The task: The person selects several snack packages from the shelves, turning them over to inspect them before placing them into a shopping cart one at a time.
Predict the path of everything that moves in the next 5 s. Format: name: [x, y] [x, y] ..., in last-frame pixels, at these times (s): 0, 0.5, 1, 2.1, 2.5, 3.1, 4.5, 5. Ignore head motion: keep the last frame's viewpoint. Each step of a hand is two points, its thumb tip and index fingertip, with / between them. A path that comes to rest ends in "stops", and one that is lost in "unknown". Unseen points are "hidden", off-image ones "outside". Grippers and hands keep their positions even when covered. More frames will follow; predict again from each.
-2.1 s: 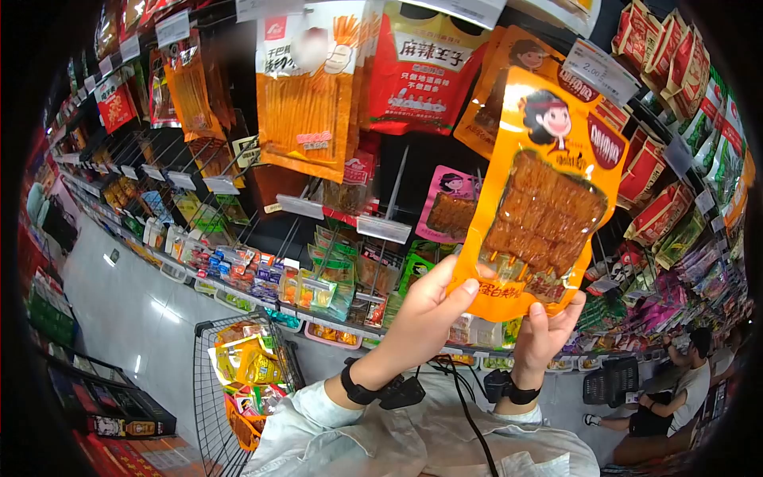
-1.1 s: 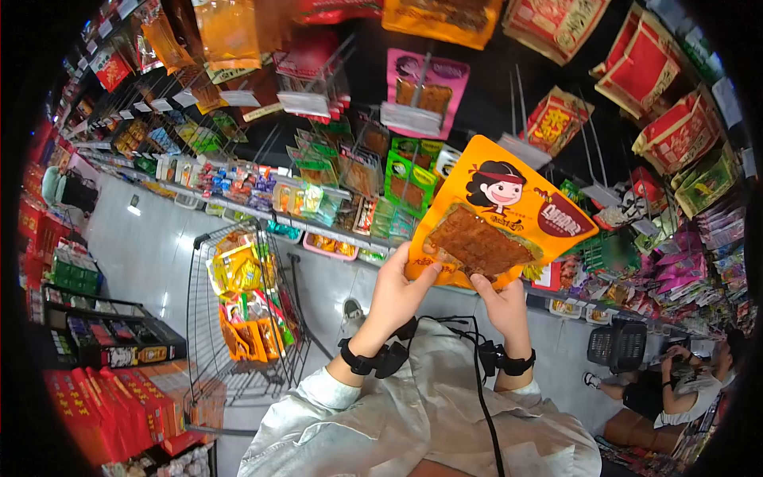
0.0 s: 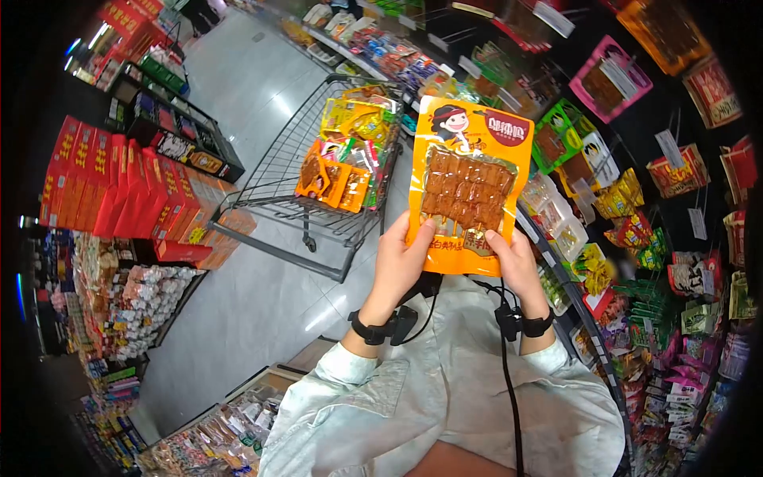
orange tofu skewer packet with cartoon girl: [467, 187] [445, 198] [359, 165] [347, 174] stops
left hand: [430, 223]/[433, 217] [371, 214]/[377, 216] [308, 174]/[317, 167] [483, 249]/[486, 243] [532, 254]/[533, 248] [517, 164]/[520, 165] outside outside
right hand: [488, 232]/[478, 226] [431, 220]/[427, 221] [386, 120]/[365, 122] [524, 243]/[515, 234] [567, 236]/[561, 231] [553, 162]/[547, 159] outside outside

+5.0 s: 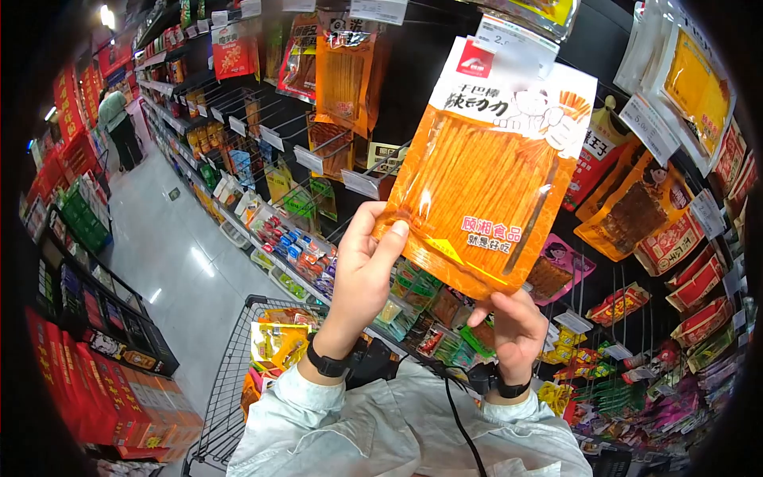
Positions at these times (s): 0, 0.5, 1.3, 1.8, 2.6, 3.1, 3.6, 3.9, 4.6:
white and orange spicy strips packet: [489, 167] [448, 306] [478, 392] [455, 411] [343, 408] [284, 406] [245, 404] stops
left hand: [402, 223]/[406, 208] [369, 353]/[366, 347] [490, 433]/[485, 422] [479, 460]/[464, 448] outside outside/[282, 467] outside outside outside
right hand: [505, 351]/[491, 294] [434, 359]/[447, 332] [520, 422]/[515, 411] [508, 445]/[502, 428] outside/[372, 474] [306, 443]/[293, 414] [341, 471]/[329, 458] outside/[437, 475] [541, 470]/[538, 463]

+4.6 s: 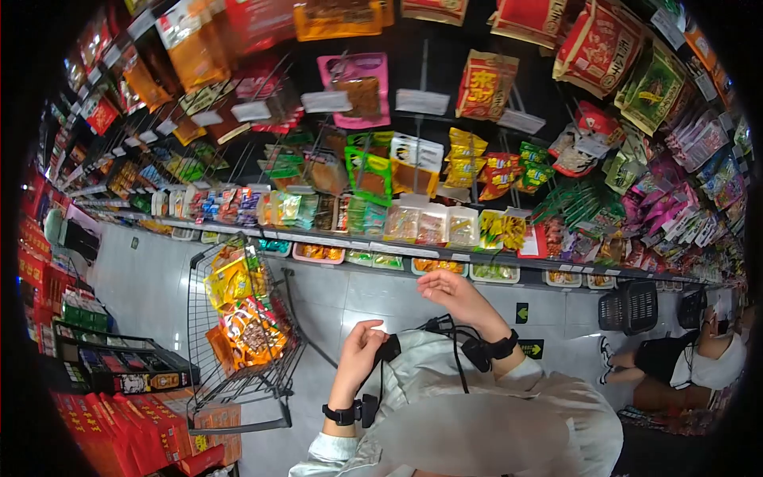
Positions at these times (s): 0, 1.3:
left hand: [381, 334]/[382, 324] [398, 297]/[401, 286]
right hand: [425, 292]/[420, 284] [418, 260]/[411, 253]

